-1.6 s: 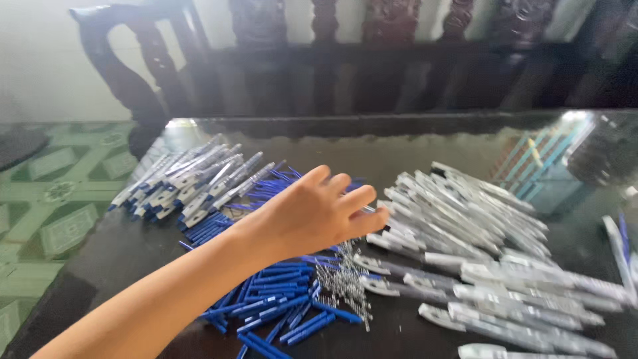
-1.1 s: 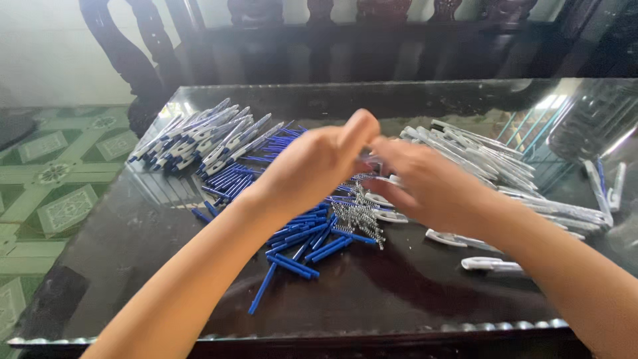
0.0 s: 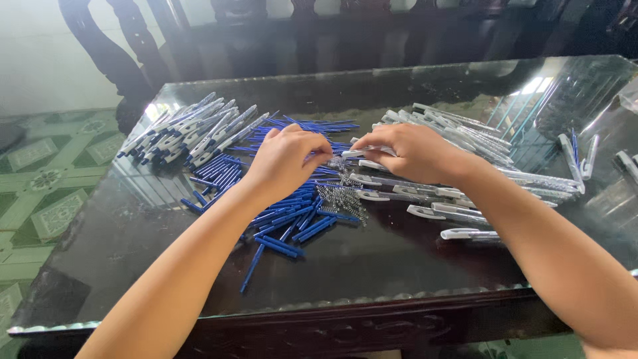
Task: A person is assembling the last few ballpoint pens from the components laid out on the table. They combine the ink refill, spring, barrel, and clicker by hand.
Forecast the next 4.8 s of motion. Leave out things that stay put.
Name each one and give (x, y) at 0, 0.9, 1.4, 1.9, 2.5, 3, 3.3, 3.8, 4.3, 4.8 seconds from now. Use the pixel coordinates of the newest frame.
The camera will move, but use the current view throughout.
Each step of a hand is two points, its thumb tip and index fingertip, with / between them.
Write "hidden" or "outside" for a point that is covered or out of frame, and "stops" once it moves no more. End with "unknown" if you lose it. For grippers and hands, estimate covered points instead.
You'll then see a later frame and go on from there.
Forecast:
clear pen barrel with white clip: (377, 153) (371, 156) (367, 165) (367, 167) (365, 166) (357, 163) (357, 151) (373, 148) (376, 151) (378, 150)
small metal spring: hidden hidden hidden (319, 182) (315, 165) (321, 164) (326, 144) hidden hidden hidden
left hand: (326, 159)/(326, 159) (324, 173)/(324, 158) (309, 180)/(306, 178) (309, 188)/(309, 181) (304, 169)/(300, 167) (307, 167)/(307, 166) (314, 146)/(316, 145) (278, 155)/(274, 155) (271, 146)/(266, 149) (271, 130)/(272, 131)
right hand: (366, 154)/(356, 156) (361, 158)/(354, 160) (358, 169)/(351, 172) (358, 169)/(350, 174) (356, 168)/(349, 173) (351, 167)/(340, 168) (358, 151)/(335, 151) (360, 152)/(350, 150) (369, 160)/(341, 148) (362, 147)/(347, 148)

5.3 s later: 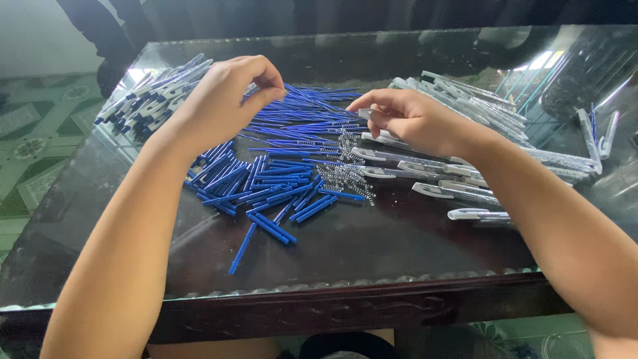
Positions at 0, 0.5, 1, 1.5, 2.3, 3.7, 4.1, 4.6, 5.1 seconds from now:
clear pen barrel with white clip: (388, 120) (383, 119) (382, 124) (382, 134) (383, 130) (377, 128) (367, 129) (363, 135) (350, 115)
thin blue ink refill: (307, 101) (321, 106) hidden hidden hidden hidden hidden hidden hidden
blue plastic clicker: hidden hidden (292, 152) (296, 152) (306, 138) (314, 130) (326, 129) (323, 132) hidden
left hand: (280, 91)/(279, 92) (294, 102)/(294, 100) (275, 154)/(271, 148) (288, 154)/(284, 148) (295, 137)/(288, 138) (303, 136)/(300, 140) (317, 134)/(329, 129) (323, 134)/(315, 134) (308, 114)/(305, 115)
right hand: (375, 114)/(349, 115) (368, 116)/(337, 105) (370, 125)/(340, 127) (367, 137)/(340, 142) (371, 135)/(344, 137) (365, 131)/(336, 125) (351, 143)/(345, 132) (348, 145)/(335, 132) (354, 142)/(346, 110)

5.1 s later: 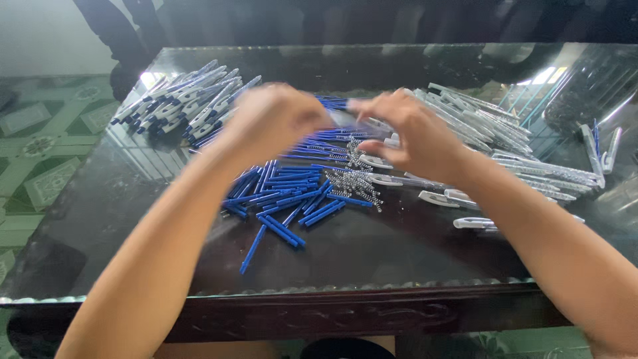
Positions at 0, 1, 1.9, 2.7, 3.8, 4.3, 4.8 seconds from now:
clear pen barrel with white clip: (359, 123) (245, 104) stops
clear pen barrel with white clip: hidden (398, 148) (378, 136) (380, 129) (383, 138) stops
left hand: (318, 121)/(315, 122) (304, 142)/(309, 136) (341, 138)/(340, 143) (319, 138)/(317, 132) (296, 131)/(294, 130) (301, 130)/(296, 129) (310, 159)/(305, 149)
right hand: (361, 149)/(354, 118) (382, 151)/(383, 143) (363, 136)/(356, 132) (373, 118)/(348, 106) (378, 140)/(352, 135) (372, 138)/(351, 134) (371, 142)/(344, 139)

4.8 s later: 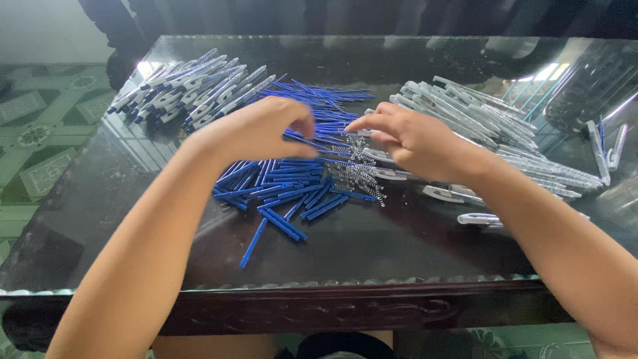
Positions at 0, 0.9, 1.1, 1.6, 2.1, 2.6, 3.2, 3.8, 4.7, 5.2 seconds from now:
clear pen barrel with white clip: (387, 135) (388, 132) (388, 132) (383, 127) (378, 129) (384, 127) (378, 120) (377, 124) (189, 70) (186, 68)
blue plastic clicker: hidden (312, 136) (314, 133) (339, 130) (337, 127) (346, 124) hidden hidden hidden hidden
left hand: (314, 153)/(308, 143) (299, 133)/(293, 132) (302, 131)/(297, 130) (331, 135)/(338, 132) (341, 129)/(326, 129) (343, 127)/(336, 149) (342, 99)/(330, 139) (349, 104)/(335, 144) (179, 68)/(168, 79) (295, 137)/(299, 134)
right hand: (376, 137)/(348, 134) (380, 133)/(353, 132) (380, 132)/(352, 131) (376, 135)/(356, 109) (365, 136)/(353, 105) (362, 133)/(351, 106) (373, 125)/(354, 104) (365, 130)/(363, 89) (387, 133)/(391, 113) (393, 156)/(392, 147)

